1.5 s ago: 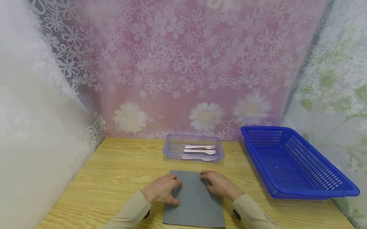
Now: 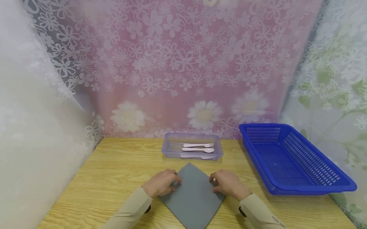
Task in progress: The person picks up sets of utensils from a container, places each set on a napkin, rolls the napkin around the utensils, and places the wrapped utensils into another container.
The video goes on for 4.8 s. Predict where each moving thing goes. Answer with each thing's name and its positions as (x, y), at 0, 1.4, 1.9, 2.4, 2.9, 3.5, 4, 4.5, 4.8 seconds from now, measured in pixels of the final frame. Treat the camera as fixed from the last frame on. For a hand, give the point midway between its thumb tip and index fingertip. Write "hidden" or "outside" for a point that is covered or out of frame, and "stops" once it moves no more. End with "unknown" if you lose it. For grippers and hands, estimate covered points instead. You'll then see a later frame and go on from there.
pink plastic knife: (197, 156) (197, 156) (197, 156) (197, 156) (197, 156) (197, 156) (197, 156) (197, 156) (186, 156)
left hand: (181, 187) (183, 184) (185, 184) (183, 169) (177, 155) stops
right hand: (215, 186) (216, 185) (218, 187) (215, 178) (209, 163) (197, 154) (193, 154) (194, 156) (197, 158)

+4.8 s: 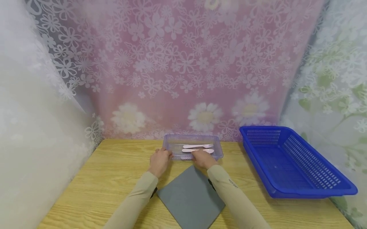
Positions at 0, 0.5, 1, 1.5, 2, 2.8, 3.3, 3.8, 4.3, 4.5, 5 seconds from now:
pink plastic knife: (189, 158) (188, 158) (189, 158) (194, 150) (197, 142) (194, 159) (197, 169) (196, 171) (196, 174) (195, 175) (194, 178)
left hand: (177, 156) (176, 155) (177, 155) (177, 155) (177, 154) (179, 156) (184, 173) (184, 186) stops
right hand: (197, 160) (198, 159) (197, 157) (196, 153) (198, 143) (196, 160) (197, 169) (198, 174) (197, 180) (195, 187) (195, 189)

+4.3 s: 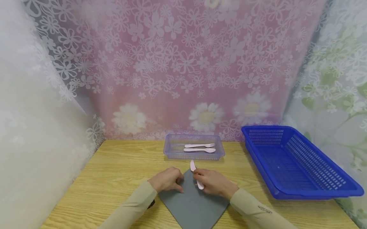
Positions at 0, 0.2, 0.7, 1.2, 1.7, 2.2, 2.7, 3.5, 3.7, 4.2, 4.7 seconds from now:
left hand: (185, 188) (186, 189) (186, 188) (188, 188) (188, 187) (189, 186) (188, 186) (188, 186) (189, 184) (187, 163) (181, 155)
right hand: (199, 181) (197, 188) (197, 191) (197, 193) (197, 195) (197, 196) (197, 196) (196, 195) (196, 188) (200, 165) (201, 153)

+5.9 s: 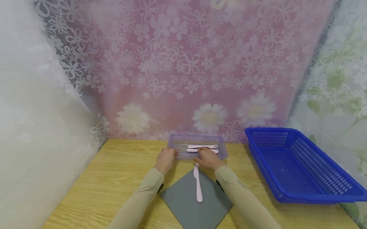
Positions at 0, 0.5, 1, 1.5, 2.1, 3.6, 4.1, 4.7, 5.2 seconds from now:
pink plastic spoon: (201, 150) (201, 151) (200, 151) (199, 153) (199, 151) (208, 157) (210, 159) (207, 172) (207, 181)
left hand: (182, 155) (182, 155) (182, 155) (182, 155) (182, 154) (181, 155) (182, 155) (187, 170) (192, 180)
right hand: (199, 155) (199, 153) (198, 156) (200, 161) (200, 154) (209, 155) (209, 157) (205, 167) (205, 175)

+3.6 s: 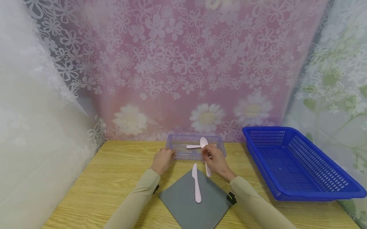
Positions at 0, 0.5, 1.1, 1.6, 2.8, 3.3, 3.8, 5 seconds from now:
pink plastic spoon: (206, 156) (208, 159) (205, 172) (204, 181) (202, 182) stops
left hand: (179, 155) (180, 155) (185, 170) (190, 181) (192, 189) (192, 189) (192, 189) (193, 179)
right hand: (207, 155) (207, 156) (203, 167) (203, 175) (202, 177) (202, 178) (202, 178) (203, 172)

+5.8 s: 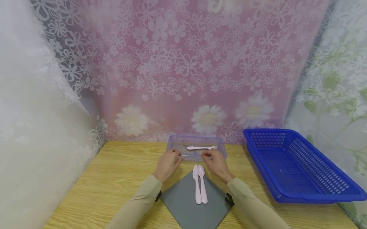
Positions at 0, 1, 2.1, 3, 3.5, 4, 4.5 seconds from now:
pink plastic fork: (202, 148) (202, 148) (202, 147) (202, 153) (202, 154) stops
right hand: (205, 155) (204, 153) (203, 146) (201, 150) (202, 154) (202, 154) (200, 151)

